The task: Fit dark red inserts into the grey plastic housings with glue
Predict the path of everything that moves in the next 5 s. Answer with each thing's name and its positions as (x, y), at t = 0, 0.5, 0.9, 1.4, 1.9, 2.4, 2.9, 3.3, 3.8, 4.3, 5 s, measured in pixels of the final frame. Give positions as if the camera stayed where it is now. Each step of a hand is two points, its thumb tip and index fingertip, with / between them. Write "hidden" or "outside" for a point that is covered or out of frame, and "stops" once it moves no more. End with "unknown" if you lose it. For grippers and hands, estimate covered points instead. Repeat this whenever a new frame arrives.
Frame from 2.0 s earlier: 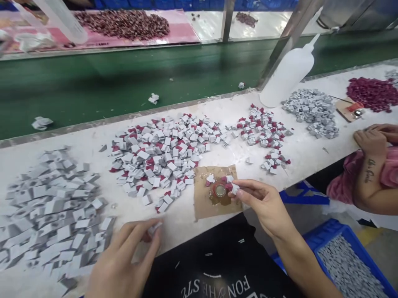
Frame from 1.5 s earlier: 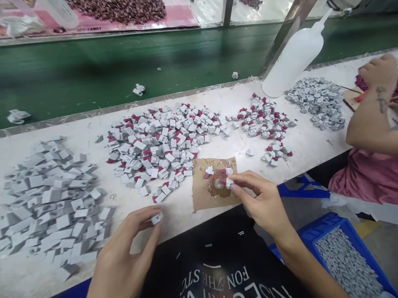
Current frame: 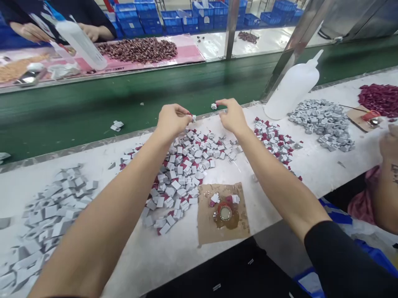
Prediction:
grey piece with dark red insert: (193, 118) (175, 123) (143, 132) stops
grey plastic housing: (191, 118) (173, 124) (140, 134) stops
grey piece with dark red insert: (214, 106) (206, 112) (211, 250) (244, 238) (235, 230) (238, 229) (237, 225) (230, 226) (216, 201) (189, 113) (151, 151)
grey plastic housing: hidden hidden hidden (111, 255) (160, 245) (185, 233) (225, 215) (222, 219) (211, 199) (186, 113) (148, 153)
grey piece with dark red insert: hidden (247, 99) (247, 99) (247, 99) (247, 99) (247, 99) (247, 99) (247, 99) (247, 99) (204, 107) (214, 155)
left hand: (192, 112)/(191, 119) (199, 119)/(201, 111) (223, 240)/(227, 240) (107, 259)/(100, 248) (157, 252)/(158, 249) (187, 238)/(182, 231) (233, 214)/(233, 208) (227, 218)/(233, 212) (223, 204)/(222, 198) (191, 108)/(187, 111) (211, 162)/(213, 161)
right hand: (222, 115)/(213, 103) (202, 109)/(200, 107) (228, 244)/(221, 241) (254, 235)/(251, 226) (243, 224)/(237, 219) (242, 220)/(240, 214) (241, 217)/(238, 207) (231, 221)/(227, 216) (222, 203)/(217, 198) (205, 112)/(198, 102) (216, 161)/(216, 151)

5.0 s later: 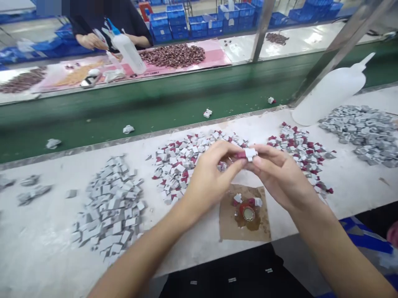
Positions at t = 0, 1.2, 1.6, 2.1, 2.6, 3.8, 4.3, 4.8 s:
grey piece with dark red insert: (248, 154) (261, 225) (270, 228) (275, 235) (239, 218) (204, 119) stops
grey plastic housing: hidden (206, 246) (238, 228) (261, 227) (230, 217) (201, 121) stops
grey piece with dark red insert: (271, 100) (271, 100) (271, 100) (271, 100) (271, 100) (271, 179) (272, 200) (274, 225)
left hand: (242, 161)/(245, 160) (207, 244)/(204, 237) (243, 227)/(238, 218) (266, 227)/(261, 216) (239, 212)/(238, 205) (204, 117)/(200, 113) (135, 213)/(137, 206) (187, 242)/(185, 232)
right hand: (249, 160)/(249, 150) (264, 221)/(258, 216) (268, 220)/(264, 214) (275, 228)/(269, 216) (238, 213)/(230, 201) (269, 185)/(271, 173) unknown

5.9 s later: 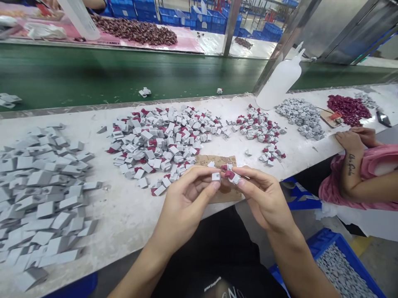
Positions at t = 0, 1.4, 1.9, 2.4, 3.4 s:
grey piece with dark red insert: (231, 175) (185, 90) (159, 79) stops
grey plastic housing: (216, 176) (181, 88) (156, 80) stops
grey piece with dark red insert: (219, 91) (201, 82) (221, 119) (249, 174) (236, 169)
grey plastic housing: hidden hidden hidden (102, 189) (180, 195)
left hand: (222, 178)/(223, 173) (188, 94)/(182, 94) (139, 112)/(143, 109) (102, 194)/(104, 195) (183, 198)/(177, 196)
right hand: (236, 179)/(234, 171) (196, 87)/(197, 85) unknown

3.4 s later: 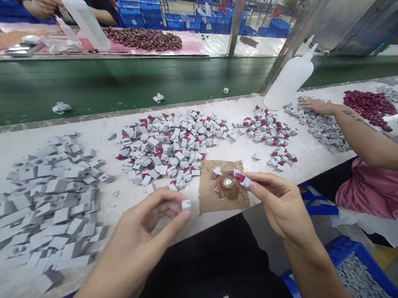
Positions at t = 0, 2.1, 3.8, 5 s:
grey piece with dark red insert: (243, 180) (165, 183) (63, 101) (63, 101)
grey plastic housing: (186, 204) (156, 185) (58, 102) (58, 102)
grey piece with dark red insert: (226, 90) (226, 90) hidden (239, 184)
grey plastic housing: hidden hidden (107, 187) (193, 198)
left hand: (189, 207)/(183, 204) (165, 187)/(167, 184) (114, 190)/(118, 188) (199, 201)/(194, 195)
right hand: (245, 182)/(246, 175) (223, 111)/(224, 113) unknown

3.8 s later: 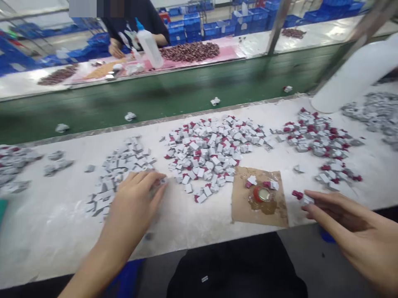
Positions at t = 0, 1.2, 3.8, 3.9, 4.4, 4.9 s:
grey piece with dark red insert: hidden (294, 203) (223, 101) stops
grey plastic housing: (163, 180) (242, 209) (220, 102) stops
grey piece with dark red insert: (287, 89) (287, 89) (301, 195) (296, 196) (273, 198) (277, 198)
grey plastic housing: hidden hidden hidden (169, 167) (185, 213) (199, 207)
left hand: (164, 182)/(166, 181) (238, 209)/(232, 200) (157, 157)/(157, 161) (172, 170)/(169, 171) (189, 217)/(189, 210) (213, 211)/(206, 202)

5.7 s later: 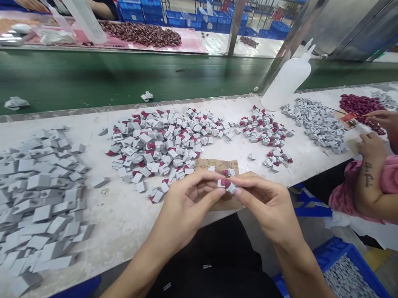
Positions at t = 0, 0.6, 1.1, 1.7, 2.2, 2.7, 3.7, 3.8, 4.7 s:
grey piece with dark red insert: (229, 185) (188, 103) (183, 98) (179, 94) stops
grey plastic housing: (221, 184) (185, 104) (180, 99) (176, 95) stops
grey piece with dark red insert: (256, 89) (256, 89) (233, 99) (195, 115) (246, 195) (257, 184) (231, 181) (233, 181) (216, 176)
grey plastic housing: hidden hidden hidden hidden hidden (102, 192) (185, 200) (201, 188) (207, 177)
left hand: (230, 186)/(229, 181) (192, 101)/(187, 110) unknown
right hand: (231, 187)/(228, 182) (232, 116)/(227, 107) (231, 84)/(238, 81) (198, 129)/(197, 115) (248, 200)/(246, 193) (259, 192)/(258, 187) (234, 184)/(229, 179) (235, 183)/(232, 177) (219, 182)/(212, 174)

